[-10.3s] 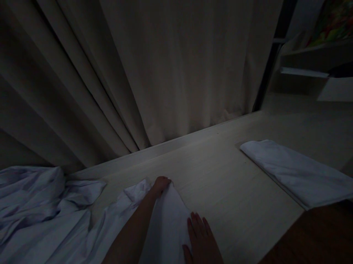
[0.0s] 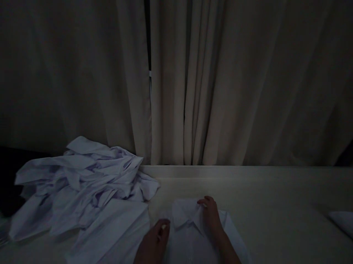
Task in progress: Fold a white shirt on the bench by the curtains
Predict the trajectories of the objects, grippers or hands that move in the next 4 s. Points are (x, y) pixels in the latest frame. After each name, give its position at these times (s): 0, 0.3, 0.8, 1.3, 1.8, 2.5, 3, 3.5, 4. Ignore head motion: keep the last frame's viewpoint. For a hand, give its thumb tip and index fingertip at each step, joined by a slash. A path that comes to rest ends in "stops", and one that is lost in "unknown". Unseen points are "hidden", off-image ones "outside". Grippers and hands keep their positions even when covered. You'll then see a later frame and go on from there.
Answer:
white collared button-up shirt: (189, 246) (189, 244) (192, 260) (192, 261) (192, 259) (191, 253) (192, 258) stops
left hand: (168, 227)/(171, 225) (173, 203)/(175, 199) (172, 205)/(177, 202) (174, 205)/(176, 203) (171, 201)/(175, 197) (192, 209)/(190, 207) (186, 221)/(180, 202) (177, 228)/(176, 204) (181, 223)/(177, 201)
right hand: (208, 210)/(199, 202) (206, 208)/(198, 206) (205, 206)/(200, 207) (204, 204)/(202, 202) (204, 200)/(203, 195) (200, 209)/(199, 204) (195, 222)/(198, 201) (197, 228)/(201, 201) (196, 224)/(202, 195)

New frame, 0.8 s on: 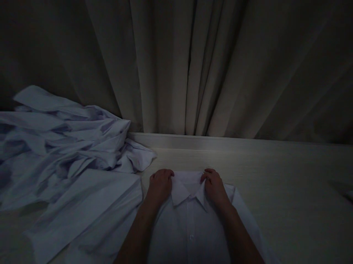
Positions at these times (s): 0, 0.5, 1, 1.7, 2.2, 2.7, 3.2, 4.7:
left hand: (168, 178)/(174, 175) (170, 179)/(173, 177) (167, 174)/(172, 170) (193, 184)/(191, 182) (184, 196)/(178, 175) (174, 202)/(173, 177) (178, 198)/(175, 173) (186, 185)/(177, 173)
right hand: (208, 181)/(201, 181) (207, 179)/(205, 176) (208, 175)/(206, 168) (202, 184)/(200, 178) (195, 197)/(199, 174) (197, 202)/(203, 174) (196, 198)/(204, 169) (198, 185)/(201, 168)

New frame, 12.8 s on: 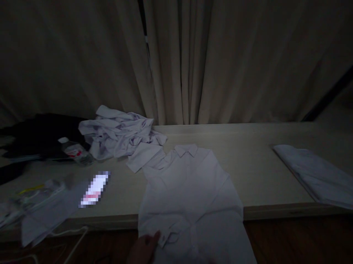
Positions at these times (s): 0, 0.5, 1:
left hand: (159, 232)/(155, 248) (160, 246)/(153, 257) (166, 252)/(159, 250)

